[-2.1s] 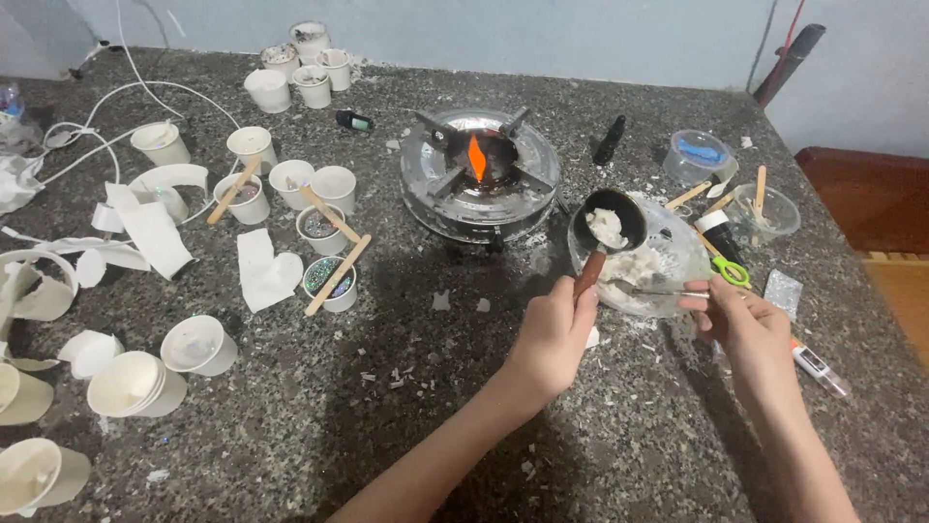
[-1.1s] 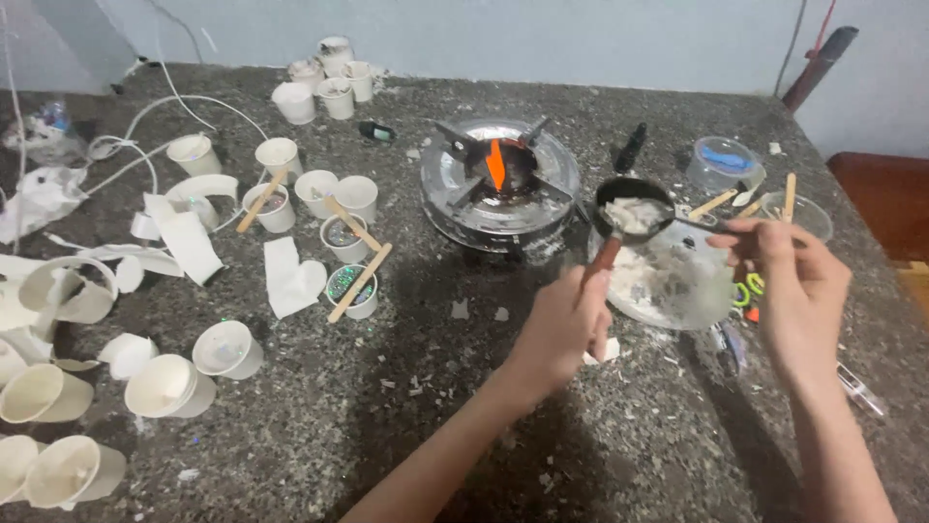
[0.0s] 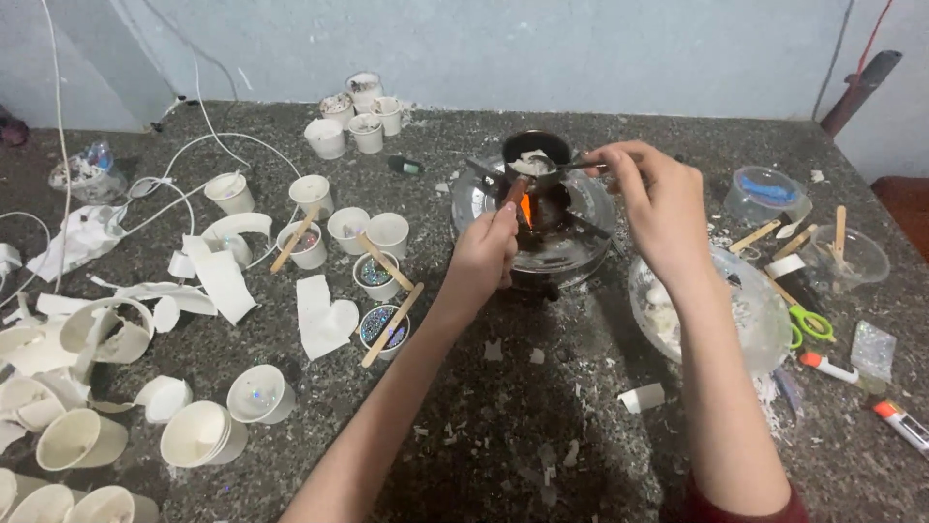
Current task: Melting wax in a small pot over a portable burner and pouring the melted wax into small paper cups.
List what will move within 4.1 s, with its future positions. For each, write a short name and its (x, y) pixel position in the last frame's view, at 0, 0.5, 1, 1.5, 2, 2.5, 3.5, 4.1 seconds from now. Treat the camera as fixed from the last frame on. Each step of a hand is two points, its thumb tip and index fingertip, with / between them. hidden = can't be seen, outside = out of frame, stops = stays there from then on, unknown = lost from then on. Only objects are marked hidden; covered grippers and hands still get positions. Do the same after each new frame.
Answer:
metal spoon: (572, 166) (572, 175) (567, 172) (573, 151) (569, 163) (581, 144) (570, 173) (573, 157)
right hand: (612, 150)/(590, 157) (603, 155)/(585, 170) (598, 156)/(578, 169) (631, 131)/(594, 149) (605, 147)/(584, 165) (635, 129)/(603, 143) (592, 159)/(581, 185) (633, 141)/(601, 153)

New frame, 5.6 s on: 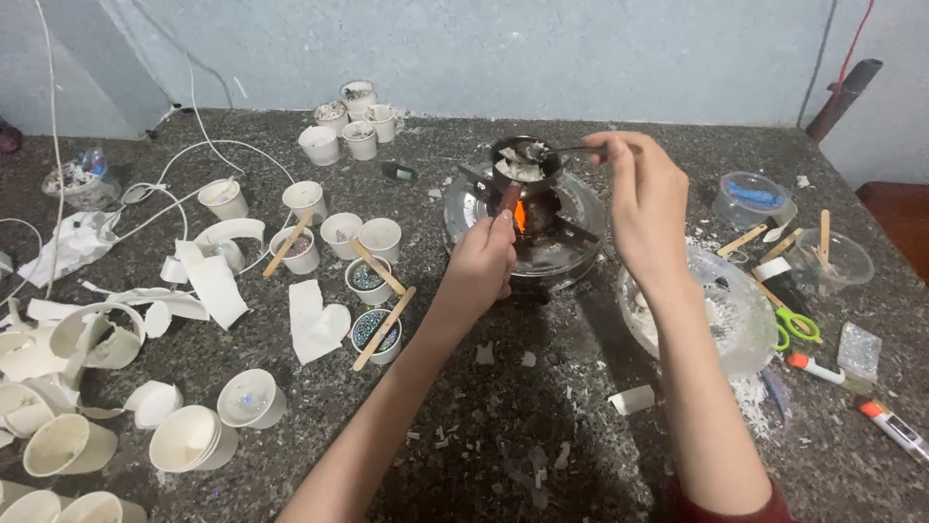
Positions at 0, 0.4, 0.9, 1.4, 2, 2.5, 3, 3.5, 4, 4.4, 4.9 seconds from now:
metal spoon: (566, 148) (557, 164) (550, 167) (556, 169) (568, 158) (561, 166) (562, 156) (553, 172) (548, 176) (550, 177) (561, 171)
right hand: (624, 138)/(589, 139) (603, 154)/(571, 158) (587, 156)/(566, 161) (594, 157)/(570, 162) (618, 142)/(590, 150) (590, 153)/(572, 164) (600, 149)/(575, 151) (579, 163)/(562, 169) (583, 158)/(557, 165) (581, 162)/(562, 171) (598, 153)/(568, 161)

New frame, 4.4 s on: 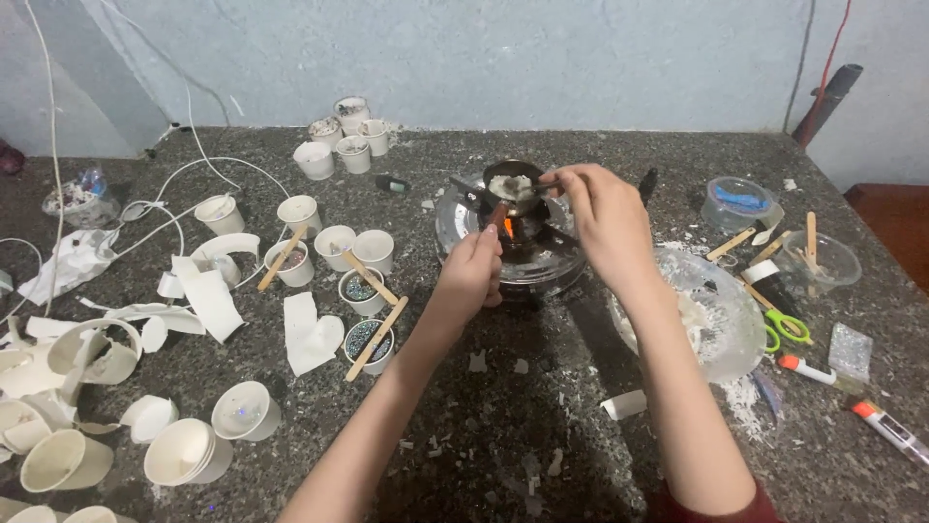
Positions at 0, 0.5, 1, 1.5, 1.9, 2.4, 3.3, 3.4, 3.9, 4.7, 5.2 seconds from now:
metal spoon: (540, 186) (550, 181) (557, 173) (563, 168) (563, 176) (555, 175) (558, 165) (563, 165) (569, 161) (576, 163) (573, 154)
left hand: (490, 226)/(503, 252) (487, 222)/(500, 250) (488, 219)/(501, 247) (490, 220)/(501, 246) (491, 220)/(504, 246) (487, 215)/(499, 243) stops
right hand: (569, 171)/(552, 180) (585, 162)/(557, 171) (598, 153)/(567, 169) (612, 150)/(578, 162) (607, 153)/(573, 168) (602, 146)/(569, 165) (600, 155)/(571, 162) (605, 154)/(573, 161) (618, 148)/(588, 155) (624, 166)/(600, 159) (627, 139)/(594, 147)

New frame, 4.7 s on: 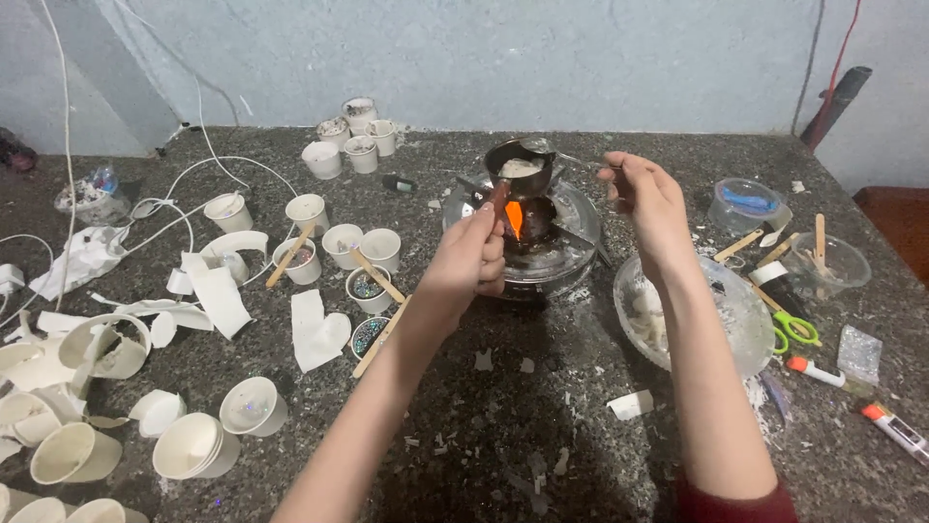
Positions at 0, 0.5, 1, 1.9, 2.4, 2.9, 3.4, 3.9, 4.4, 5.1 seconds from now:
metal spoon: (584, 161) (581, 152) (567, 162) (558, 179) (572, 171) (574, 162) (569, 177) (565, 169) (558, 184) (553, 186)
left hand: (487, 207)/(504, 233) (493, 211)/(505, 238) (494, 213)/(507, 240) (497, 217)/(510, 243) stops
right hand: (631, 164)/(608, 158) (636, 137)/(602, 146) (605, 148)/(574, 159) (601, 151)/(570, 172) (605, 150)/(578, 167) (643, 133)/(599, 153) (624, 145)/(588, 168) (600, 147)/(572, 167) (595, 155)/(577, 178) (588, 157)/(564, 176)

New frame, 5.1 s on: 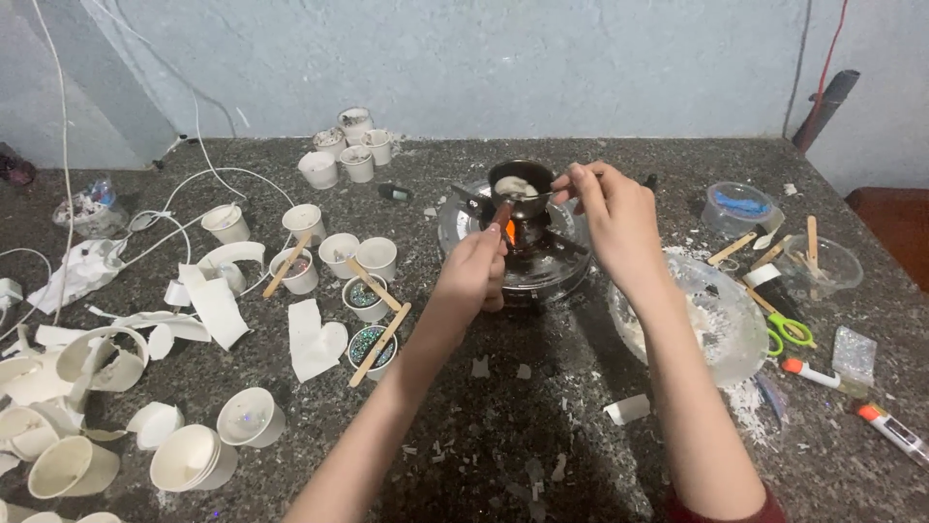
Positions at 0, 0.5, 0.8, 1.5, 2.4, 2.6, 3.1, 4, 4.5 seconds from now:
metal spoon: (546, 193) (547, 184) (542, 187) (555, 169) (566, 167) (565, 174) (549, 192) (540, 189) (558, 187)
right hand: (579, 164)/(556, 183) (577, 166)/(555, 181) (574, 165)/(550, 182) (600, 153)/(566, 165) (609, 149)/(573, 167) (603, 151)/(569, 171) (574, 166)/(560, 187) (571, 168)/(552, 185) (584, 162)/(567, 181)

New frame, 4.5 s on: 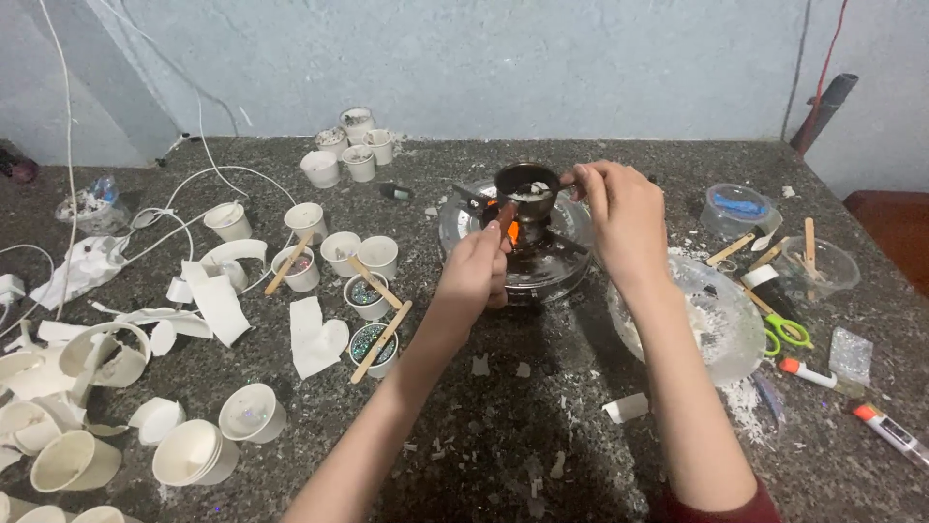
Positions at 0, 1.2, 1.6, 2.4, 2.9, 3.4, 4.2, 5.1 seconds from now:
metal spoon: (559, 187) (568, 168) (561, 186) (555, 193) (547, 183) (558, 177) stops
right hand: (585, 163)/(568, 181) (637, 151)/(600, 168) (591, 160)/(569, 183) (581, 173)/(562, 187) (591, 161)/(558, 175) (596, 160)/(569, 171) (615, 162)/(582, 171) (594, 156)/(571, 168)

